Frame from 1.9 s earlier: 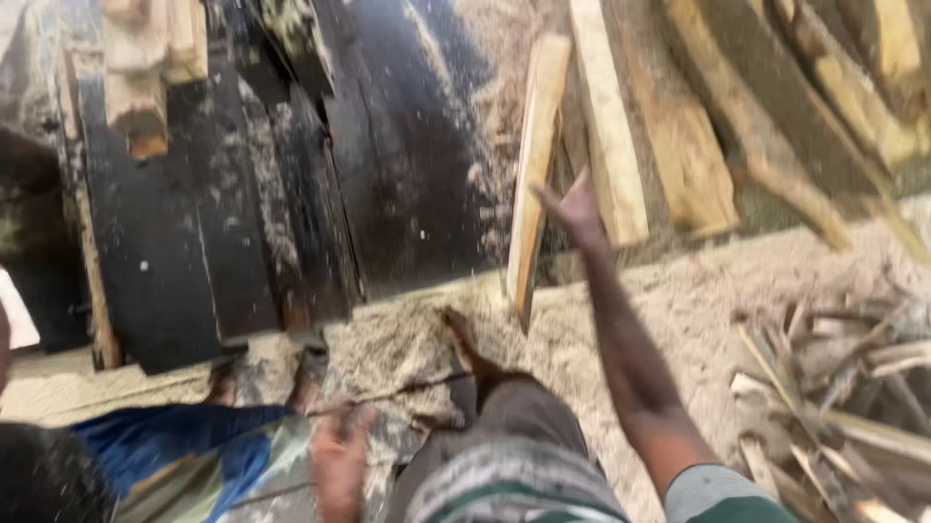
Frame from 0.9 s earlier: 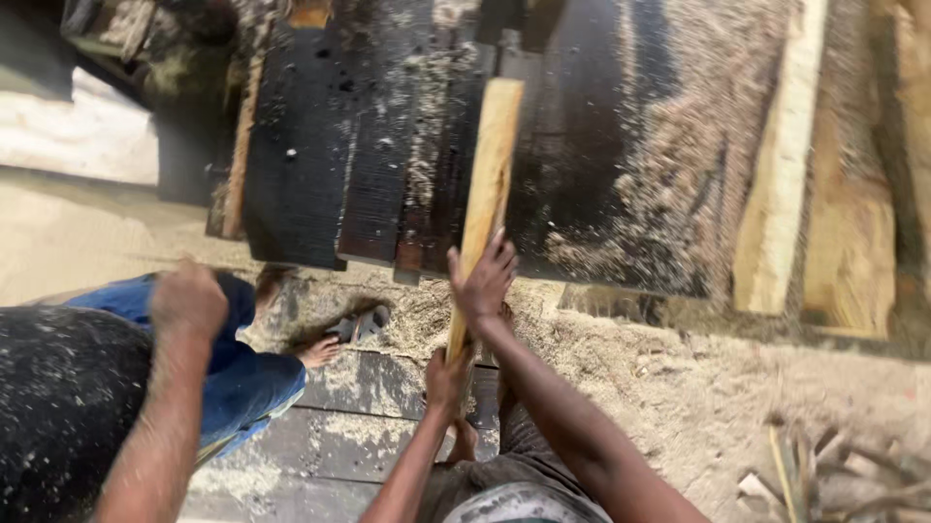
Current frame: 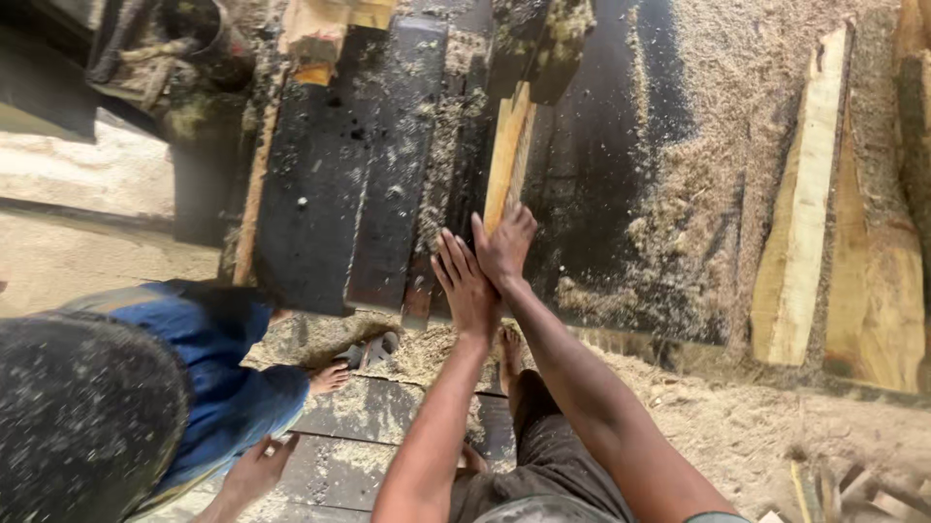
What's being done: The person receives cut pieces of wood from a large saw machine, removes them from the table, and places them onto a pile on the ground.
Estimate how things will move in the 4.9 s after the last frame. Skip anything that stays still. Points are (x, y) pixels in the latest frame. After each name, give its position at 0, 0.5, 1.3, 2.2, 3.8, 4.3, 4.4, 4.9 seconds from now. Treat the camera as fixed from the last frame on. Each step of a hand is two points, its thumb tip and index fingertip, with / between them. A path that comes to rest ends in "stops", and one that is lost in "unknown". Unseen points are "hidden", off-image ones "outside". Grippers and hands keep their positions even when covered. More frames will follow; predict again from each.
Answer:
thick reddish-edged wood piece: (508, 163) (429, 134) hidden hidden hidden hidden hidden hidden
pale narrow plank: (804, 203) (804, 203) (596, 347) (463, 218) hidden hidden hidden hidden
yellow wood strip: hidden hidden hidden (625, 162) (494, 279) (465, 191) (464, 188) (464, 141)
left hand: (493, 262)/(458, 238) (475, 156)/(392, 124) (497, 468)/(453, 418) (464, 324)/(453, 340) (469, 419)/(461, 406) (464, 329)/(414, 310) (465, 310)/(417, 280) (459, 186)/(430, 146)
right hand: (474, 216)/(514, 203) (596, 296)/(656, 279) (488, 417)/(522, 385) (453, 236)/(484, 221) (461, 329)/(504, 305) (455, 230)/(484, 224) (451, 210)/(482, 203) (543, 286)/(596, 256)

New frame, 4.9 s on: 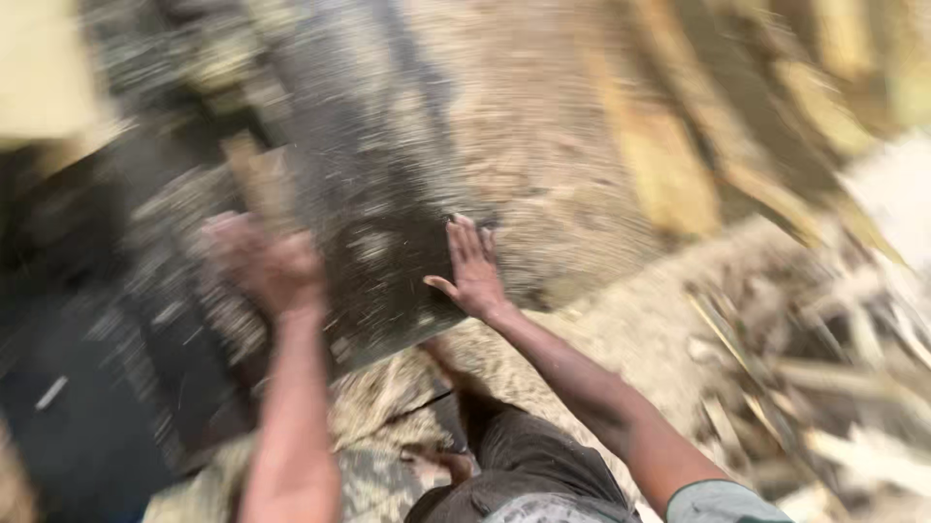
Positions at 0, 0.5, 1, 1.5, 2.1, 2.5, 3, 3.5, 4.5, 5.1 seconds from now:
yellow wood strip: (262, 189) (320, 135) hidden hidden hidden hidden hidden hidden hidden hidden
wide pointed wood slab: (655, 145) (681, 130) (581, 188) (416, 415) (324, 269) (326, 253) (289, 212) (279, 121) hidden hidden
curved knotty wood slab: (727, 131) (727, 131) (727, 131) (727, 131) hidden hidden hidden (732, 160) (478, 345) (347, 387)
left hand: (295, 229)/(236, 209) (383, 279)/(329, 259) (482, 354)/(466, 343) outside (359, 344)/(360, 375) (355, 378)/(339, 348) (315, 294)/(281, 269) (285, 266)/(256, 265) (455, 498)/(449, 475) (446, 518)/(415, 508)
right hand: (432, 274)/(462, 221) (684, 208)/(753, 188) (569, 306)/(556, 285) (404, 484)/(441, 396) (282, 258)/(317, 193) (333, 276)/(341, 224) (323, 257)/(326, 223) (637, 194)/(706, 173) (473, 472)/(458, 429) (350, 413)/(383, 343)

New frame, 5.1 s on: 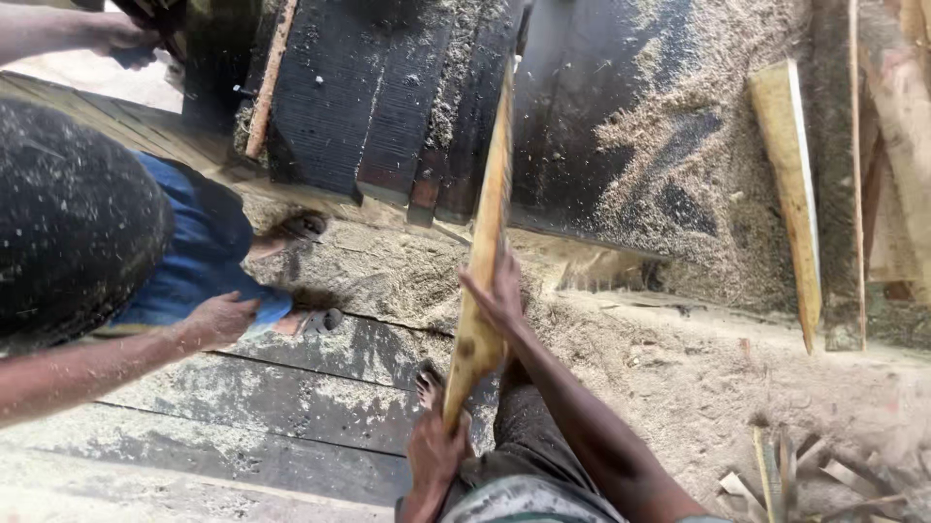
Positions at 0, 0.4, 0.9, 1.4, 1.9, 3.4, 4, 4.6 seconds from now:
curved knotty wood slab: (484, 247) (502, 125) (517, 108) (524, 33) hidden hidden hidden hidden
short yellow wood slab: hidden hidden (666, 75) (666, 75) (642, 156) (528, 49) outside hidden
tapered wood wedge: (788, 189) (788, 189) (788, 189) (788, 189) (788, 189) (788, 189) (788, 189) (667, 233)
left hand: (460, 419)/(437, 395) (480, 272)/(461, 265) (479, 231)/(470, 200) (510, 138)/(478, 96) (561, 250)/(564, 239) (512, 123)/(510, 99) (550, 280)/(534, 229) (571, 349)/(557, 325)
right hand: (459, 275)/(512, 244) (491, 127)/(535, 113) (516, 172)/(532, 168) (561, 91)/(549, 82) (623, 210)/(645, 186) (541, 97)/(545, 87) (741, 316)/(805, 316) (636, 263)/(636, 267)

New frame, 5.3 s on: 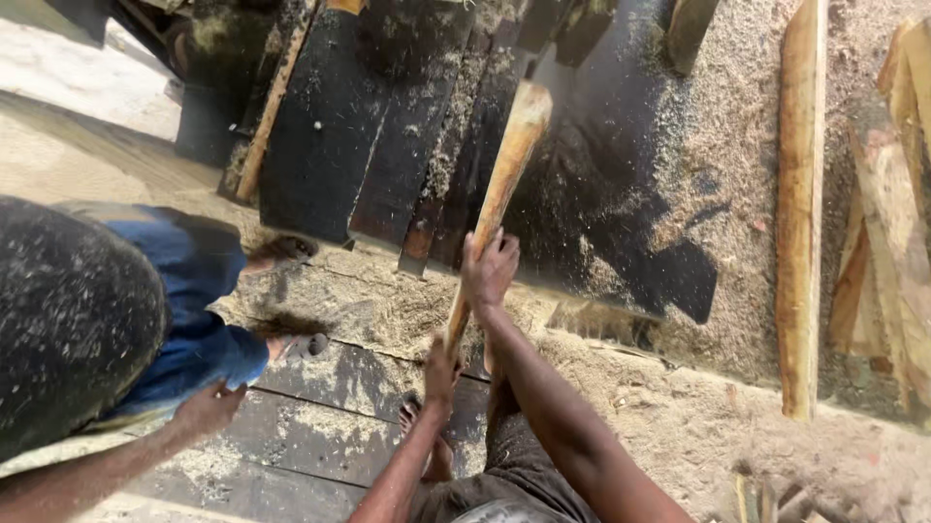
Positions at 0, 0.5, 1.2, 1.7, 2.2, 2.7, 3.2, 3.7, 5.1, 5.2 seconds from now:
tapered wood wedge: (495, 211) (511, 156) (541, 128) (571, 129) hidden hidden hidden hidden hidden hidden
long orange-brown wood slab: (800, 211) (800, 211) (806, 246) (743, 258) (504, 411) (472, 274) (496, 224) (516, 166) (573, 51) hidden
thin pale wood slab: (898, 247) (898, 247) (898, 247) (898, 247) (898, 247) (898, 247) hidden hidden (698, 314) (617, 330)
left hand: (430, 333)/(456, 355) (494, 267)/(460, 231) (518, 168)/(496, 109) (597, 424)/(596, 373) outside (418, 448)/(425, 461) (462, 332)/(465, 348) (477, 317)/(456, 281) (576, 411)/(552, 370) (531, 422)/(511, 383)
right hand: (466, 234)/(499, 226) (487, 191)/(510, 196) (757, 376)/(836, 397) (575, 359)/(566, 349) (469, 445)/(487, 406) (452, 270)/(506, 258) (486, 160)/(536, 156) (474, 210)/(522, 195) (544, 384)/(534, 380) (516, 391)/(513, 371)

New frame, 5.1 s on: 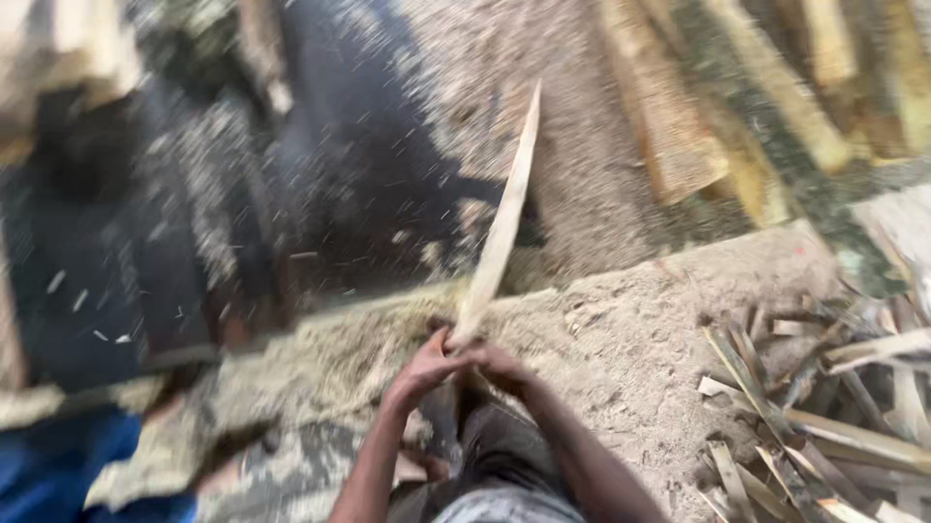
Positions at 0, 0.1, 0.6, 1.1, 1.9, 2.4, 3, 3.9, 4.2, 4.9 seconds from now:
thin pale wood slab: (502, 218) (444, 272) (292, 256) (250, 176) (302, 142) (295, 78) (250, 110) hidden hidden hidden
wide orange-streaked wood slab: (662, 109) (662, 109) (662, 109) (662, 109) (662, 109) (662, 109) (514, 223) (476, 247) (292, 218) (281, 217)
left hand: (472, 357)/(450, 333) (444, 389)/(423, 364) (364, 389)/(353, 384) (322, 271)/(266, 263) (332, 192)/(289, 183) (303, 172)/(240, 163) (471, 344)/(458, 334) (327, 324)/(392, 310) (360, 368)/(371, 372) (356, 367)/(360, 378)
right hand: (452, 348)/(453, 349) (425, 370)/(429, 352) (316, 308)/(342, 287) (288, 197)/(316, 182) (560, 284)/(602, 258) (686, 202)/(775, 170) (482, 343)/(495, 323) (418, 199)/(433, 157) (357, 287)/(334, 250) (291, 223)/(334, 192)

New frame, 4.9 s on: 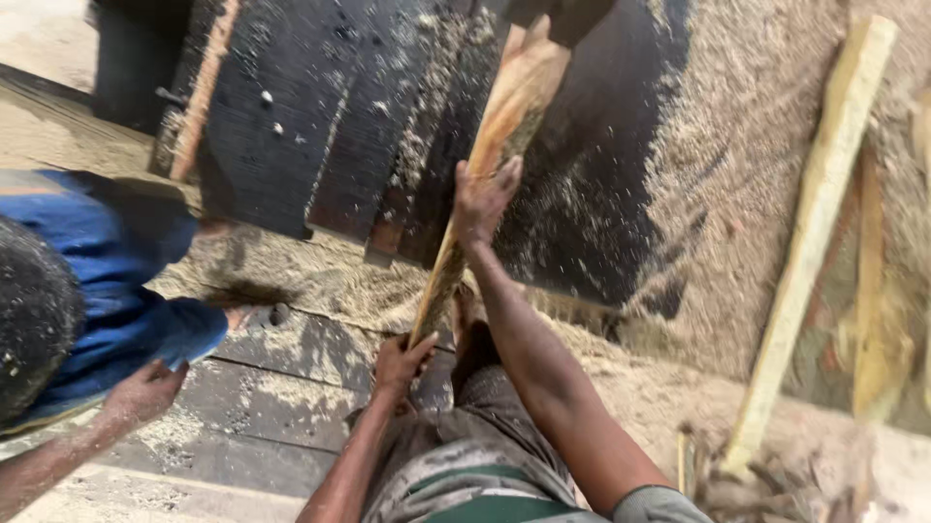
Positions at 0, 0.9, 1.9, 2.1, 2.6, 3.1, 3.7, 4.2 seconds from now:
wide orange-streaked wood slab: (487, 174) (556, 103) hidden hidden hidden hidden hidden hidden
long bark-backed wood strip: (809, 240) (809, 240) (552, 230) (476, 305) (443, 248) (449, 203) stops
left hand: (436, 341)/(430, 349) (509, 191)/(506, 147) (409, 348)/(381, 370) (353, 433)/(341, 463) (381, 462)/(377, 465) (406, 403)/(404, 416) (372, 393)/(368, 382) (383, 355)/(346, 344)
right hand: (465, 169)/(521, 161) (539, 123)/(592, 122) (454, 373)/(444, 357) (457, 341)/(461, 327) (408, 249)/(457, 227) (437, 162)/(476, 150) (426, 224)/(457, 202) (443, 206)/(465, 188)

